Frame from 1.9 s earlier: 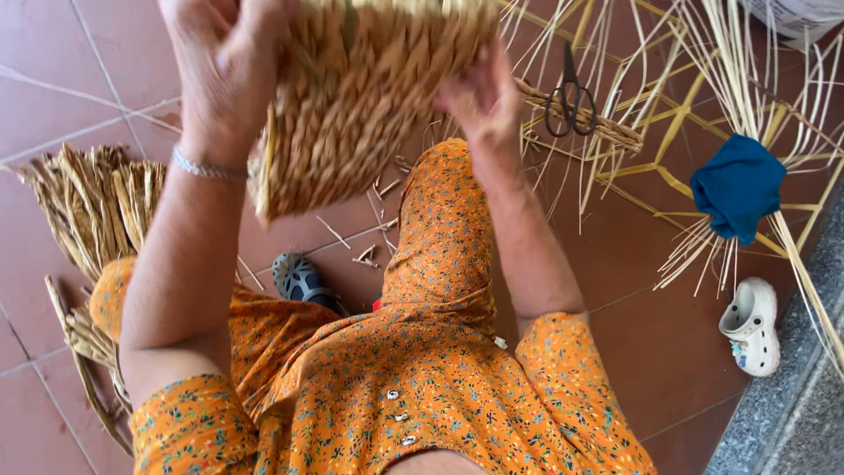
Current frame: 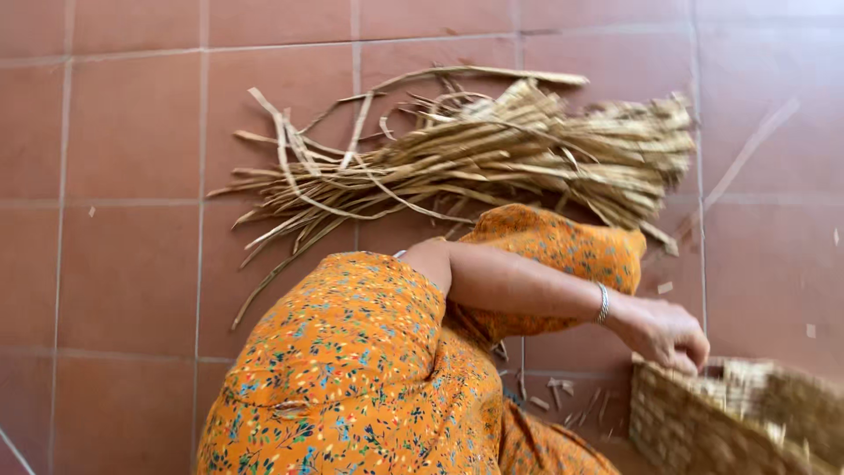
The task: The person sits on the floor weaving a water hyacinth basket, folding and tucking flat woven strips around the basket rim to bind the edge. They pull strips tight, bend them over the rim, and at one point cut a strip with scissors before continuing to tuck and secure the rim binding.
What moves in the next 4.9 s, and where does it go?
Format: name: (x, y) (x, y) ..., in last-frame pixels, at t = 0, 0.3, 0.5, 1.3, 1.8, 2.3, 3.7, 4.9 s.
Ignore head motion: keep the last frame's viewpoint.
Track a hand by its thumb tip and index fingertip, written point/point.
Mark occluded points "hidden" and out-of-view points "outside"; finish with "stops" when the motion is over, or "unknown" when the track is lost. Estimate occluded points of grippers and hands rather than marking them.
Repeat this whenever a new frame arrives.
woven rectangular basket: (732, 422) (707, 436) (690, 446) outside outside outside outside outside
left hand: (694, 378)/(695, 374) (680, 318)/(682, 318) (664, 350)/(670, 350) (523, 261)/(527, 260) (482, 266)/(482, 265) (506, 285)/(508, 285) unknown

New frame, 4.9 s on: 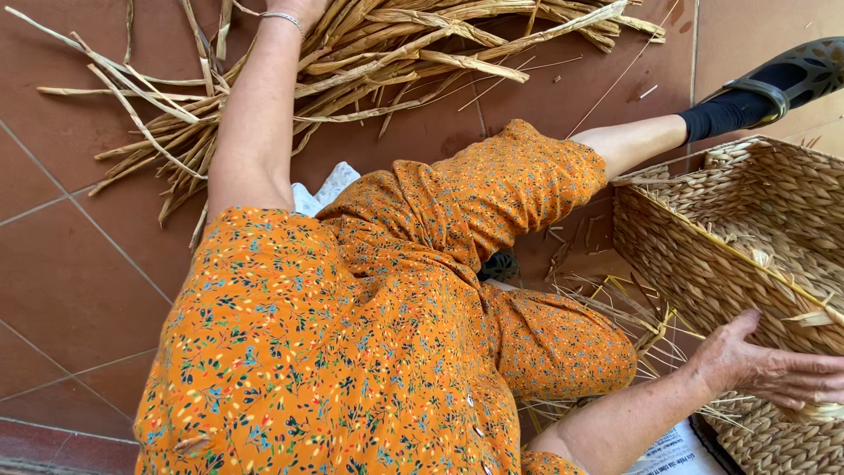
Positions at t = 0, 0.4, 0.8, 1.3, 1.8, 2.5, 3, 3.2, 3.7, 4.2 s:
woven rectangular basket: (741, 244) (735, 242) (732, 242) (741, 245) (695, 353) stops
flat water hyacinth strip: hidden hidden hidden hidden (563, 36) (625, 106) (655, 174) (667, 202) (598, 316) (587, 279)
bundle of dried water hyacinth stalks: hidden hidden hidden (333, 50) (347, 44) (381, 65) (320, 28) (445, 112) stops
right hand: (753, 316)/outside (752, 318)/outside (749, 318)/outside (756, 318)/outside (725, 270)/(785, 252) (712, 125)/(704, 113) unknown

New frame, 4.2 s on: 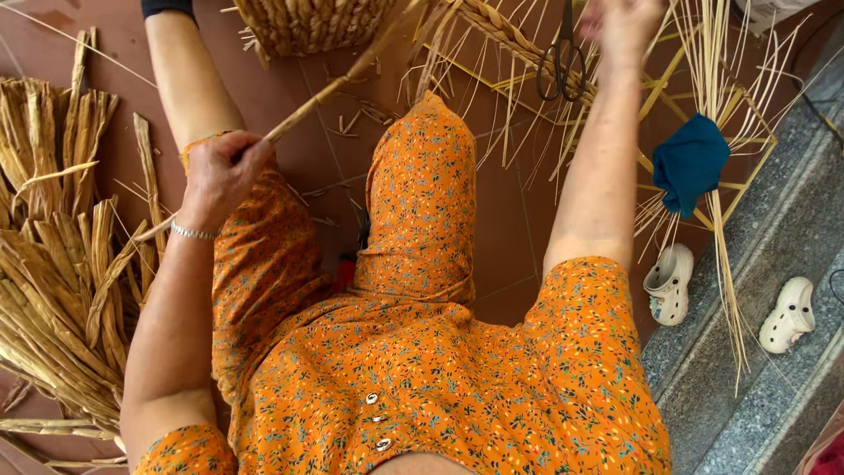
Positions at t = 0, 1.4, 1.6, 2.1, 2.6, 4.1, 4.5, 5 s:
black scissors: (563, 59) (388, 132) (330, 179) (323, 182) (344, 167) hidden (367, 110) (367, 110)
flat water hyacinth strip: (336, 86) (313, 71) (312, 72) (336, 77) (382, 25) (382, 68) (247, 78) (194, 132)
left hand: (263, 144)/(263, 144) (215, 166)/(210, 166) (224, 174)/(222, 171) (242, 191)/(242, 189) (192, 185)/(189, 177) (269, 120)/(276, 110) (231, 106)/(229, 70) (231, 186)/(225, 177)
right hand: outside (421, 135)/(360, 123) (333, 172)/(306, 177) (317, 177)/(300, 182) (319, 165)/(323, 175) (372, 93)/(367, 72) (322, 214)/(311, 197) (220, 120)/(213, 112)

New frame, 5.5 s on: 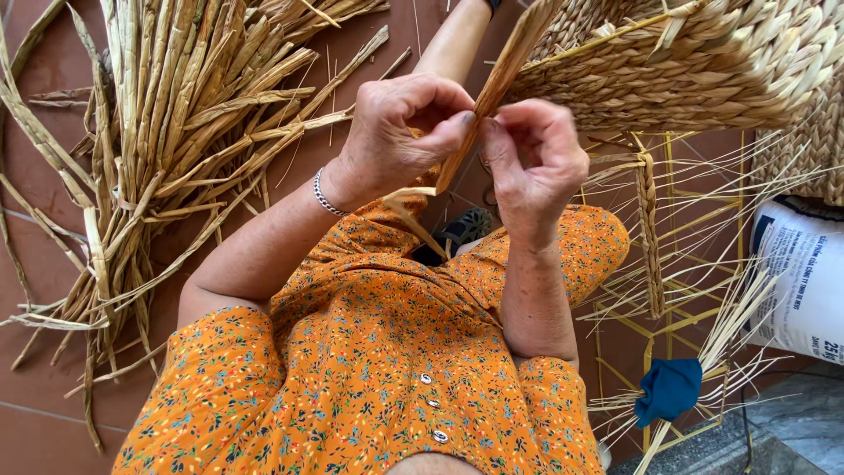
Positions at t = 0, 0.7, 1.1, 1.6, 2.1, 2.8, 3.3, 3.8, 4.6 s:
flat water hyacinth strip: (485, 106) (502, 132) (503, 150) (501, 162) (503, 153) (539, 111) (510, 183) (493, 265) (540, 191)
thin split water hyacinth strip: hidden hidden hidden hidden hidden (425, 70) (321, 137) (258, 177) (201, 144)
left hand: (467, 115)/(467, 107) (473, 137)/(475, 128) (487, 130)/(487, 131) (502, 145)/(503, 145) (494, 143)/(495, 139) (351, 19)/(355, 22) unknown
right hand: (488, 120)/(500, 109) (503, 145)/(508, 148) (514, 147)/(511, 148) (520, 146)/(516, 146) (513, 148)/(511, 138) (630, 123)/(627, 122) (736, 273)/(728, 266) (617, 276)/(614, 276) (577, 223)/(574, 223)

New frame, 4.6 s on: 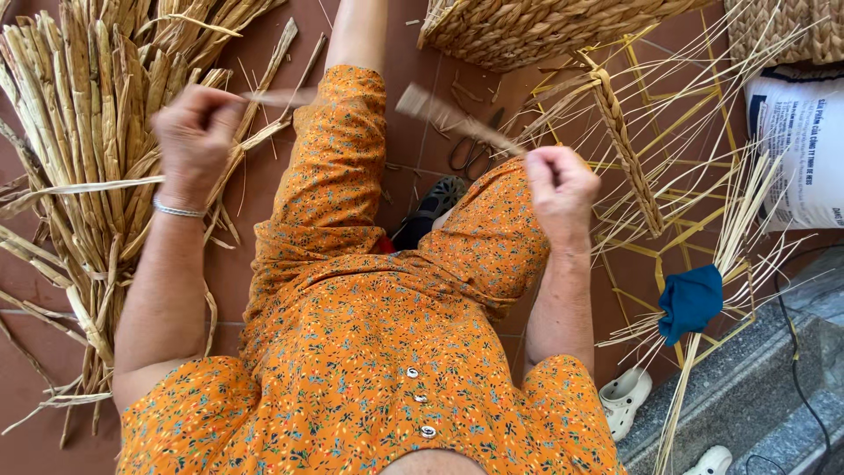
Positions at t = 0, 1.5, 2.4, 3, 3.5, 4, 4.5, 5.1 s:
woven rectangular basket: (547, 29) outside (504, 14) (586, 54) stops
flat water hyacinth strip: (481, 132) hidden hidden (518, 44) (460, 44) (457, 73) (508, 90) (568, 86)
thin split water hyacinth strip: (119, 185) (2, 189) stops
left hand: (236, 102)/(234, 107) outside outside (501, 37)/(522, 10) outside (487, 105)/(498, 95) (443, 2)/(453, 9) (560, 97)/(571, 16)
right hand: (532, 154)/(530, 156) (696, 98)/(699, 95) (642, 48)/(652, 41) (552, 86)/(554, 67) (544, 126)/(539, 129) (527, 140)/(521, 155) (603, 191)/(603, 196) (562, 89)/(563, 76)

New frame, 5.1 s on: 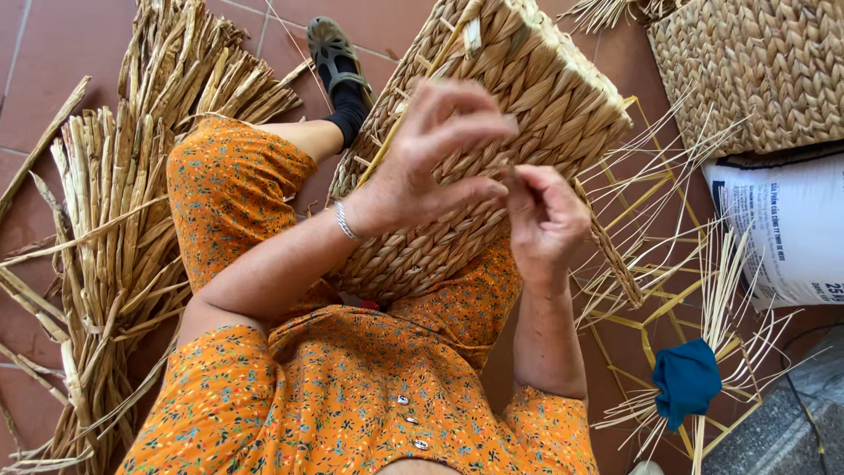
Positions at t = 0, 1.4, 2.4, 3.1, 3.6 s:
woven rectangular basket: (475, 145) (464, 151) (460, 160) (455, 153) (466, 144)
flat water hyacinth strip: (512, 178) (524, 40) (525, 46) (513, 58) (513, 95)
left hand: (498, 185)/(497, 132) (510, 52)/(513, 46) (516, 34)/(518, 57) (479, 78)/(481, 80) (497, 94)/(491, 87)
right hand: (506, 180)/(508, 171) (537, 47)/(559, 68) (526, 50)/(555, 54) (529, 74)/(544, 80) (506, 124)/(516, 136)

